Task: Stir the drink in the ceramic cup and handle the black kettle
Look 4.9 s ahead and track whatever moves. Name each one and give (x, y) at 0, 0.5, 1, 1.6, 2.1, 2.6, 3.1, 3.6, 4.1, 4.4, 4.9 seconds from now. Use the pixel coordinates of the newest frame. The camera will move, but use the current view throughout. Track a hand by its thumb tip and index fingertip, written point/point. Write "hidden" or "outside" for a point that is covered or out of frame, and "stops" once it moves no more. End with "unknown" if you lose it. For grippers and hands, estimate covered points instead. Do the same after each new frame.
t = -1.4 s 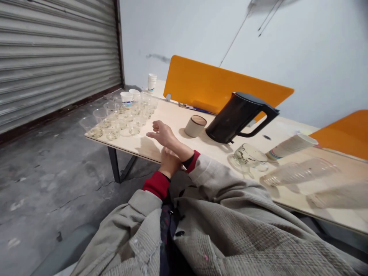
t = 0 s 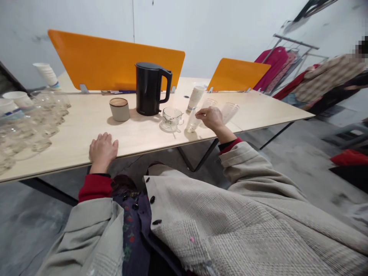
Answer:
clear plastic cup: (207, 108) (198, 93) (121, 126) (119, 129) stops
beige ceramic cup: (120, 111) (120, 111) (120, 111) (120, 111) (120, 111) (120, 111) (120, 111) (120, 112) (132, 109) (147, 125) (141, 138)
round wooden lid: (118, 102) (118, 102) (118, 102) (118, 102) (118, 102) (118, 102) (118, 102) (119, 105) (132, 100) (147, 116) (141, 130)
left hand: (115, 141)/(113, 137) (116, 141)/(114, 138) (116, 142)/(114, 137) (116, 142)/(114, 136) (116, 142)/(114, 136) (116, 142)/(114, 134) (116, 142)/(114, 136) (117, 143)/(116, 134) (116, 143)/(114, 135) (115, 141)/(112, 134) (144, 148)/(133, 132)
right hand: (198, 115)/(196, 114) (201, 95)/(196, 97) (122, 127)/(120, 130) (123, 128)/(119, 125) (128, 122)/(128, 116) (119, 133)/(119, 119) (124, 112)/(132, 103) (113, 110)/(122, 98) (127, 105)/(134, 94) (142, 121)/(148, 107) (137, 138)/(141, 120)

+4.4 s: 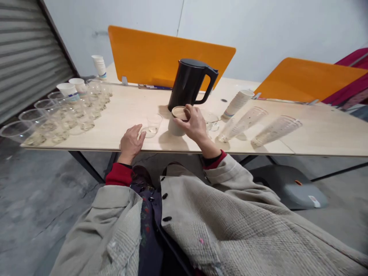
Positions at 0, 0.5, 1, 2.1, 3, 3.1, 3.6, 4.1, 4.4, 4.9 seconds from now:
beige ceramic cup: (178, 123) (170, 135) (157, 135) (151, 131) (154, 131) stops
round wooden lid: (181, 113) (173, 127) (159, 129) (153, 124) (183, 113) (185, 123) (184, 134) stops
small gold spoon: hidden (203, 135) (203, 135) (203, 135) (204, 131) (204, 131) (205, 129) (208, 122) (219, 115) (163, 125)
left hand: (144, 133)/(143, 126) (170, 145)/(162, 128) (160, 144)/(149, 125) (155, 138)/(144, 122) (159, 139)/(145, 122) (159, 140)/(145, 122) (158, 139)/(144, 123) (158, 139)/(144, 123) (158, 140)/(144, 122) (157, 142)/(145, 123)
right hand: (174, 118)/(183, 105) (166, 134)/(174, 117) (150, 137)/(160, 118) (143, 128)/(153, 117) (173, 115)/(180, 108) (176, 123)/(184, 117) (198, 126)/(207, 123) (215, 116)/(211, 121) (232, 111)/(224, 115) (170, 119)/(166, 124)

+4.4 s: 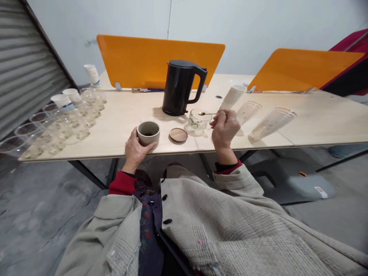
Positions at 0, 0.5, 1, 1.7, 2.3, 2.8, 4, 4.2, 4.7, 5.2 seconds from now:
beige ceramic cup: (148, 135) (149, 135) (148, 135) (149, 136) (149, 135) (149, 135) (157, 138) (162, 138) stops
round wooden lid: (178, 135) (178, 135) (178, 135) (178, 135) (178, 135) (178, 135) (177, 133) (178, 129) (161, 129) (158, 131)
small gold spoon: (210, 113) (154, 129) (154, 130) (161, 118) (155, 113) (198, 104) (203, 135) stops
left hand: (154, 143)/(139, 127) (152, 146)/(140, 127) (152, 146)/(140, 127) (153, 145)/(140, 127) (153, 145)/(140, 127) (152, 145)/(139, 127) (161, 148)/(148, 130) (166, 148)/(151, 131) (169, 147)/(154, 131) (169, 147)/(154, 131)
right hand: (223, 109)/(216, 113) (161, 123)/(158, 128) (156, 119)/(157, 126) (179, 105)/(176, 113) (159, 107)/(157, 113) (213, 99)/(208, 103) (171, 137)/(174, 127) (174, 129)/(178, 120) (158, 133)/(158, 118) (154, 138)/(154, 124)

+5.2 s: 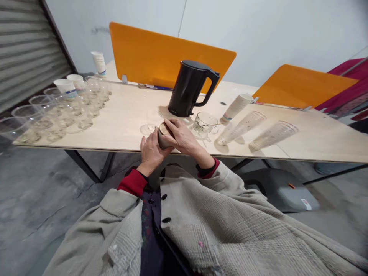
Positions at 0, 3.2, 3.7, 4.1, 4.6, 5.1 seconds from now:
beige ceramic cup: (166, 137) (152, 106) stops
round wooden lid: (167, 129) (153, 99) stops
black electric kettle: (187, 89) hidden (184, 91) (185, 97) (192, 113) (202, 123)
left hand: (172, 146)/(159, 128) (142, 131)/(138, 117) (144, 131)/(144, 120) (142, 130)/(142, 120) (139, 130)/(138, 123) (190, 148)/(175, 124)

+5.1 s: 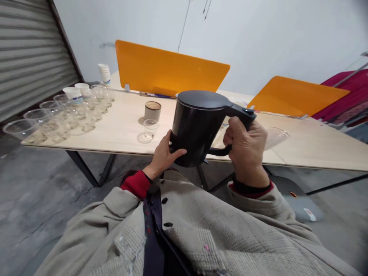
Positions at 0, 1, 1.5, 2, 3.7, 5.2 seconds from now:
black electric kettle: (197, 127) (188, 128) (186, 127) (185, 127) (182, 110) hidden
left hand: (186, 150)/(173, 129) (194, 144)/(179, 137) (191, 141)/(179, 136) (191, 141)/(179, 135) (159, 139)/(153, 128) (142, 137)/(139, 130)
right hand: (230, 115)/(234, 128) (188, 95)/(198, 97) unknown

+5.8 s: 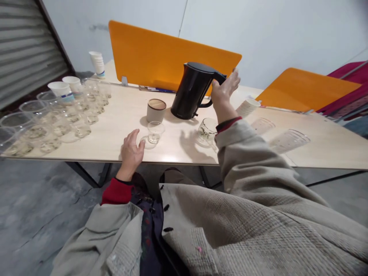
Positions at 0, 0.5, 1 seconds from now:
left hand: (143, 141)/(140, 130) (146, 140)/(146, 126) (145, 139)/(147, 128)
right hand: (220, 74)/(225, 73) (159, 134)/(163, 124) (161, 133)/(162, 123)

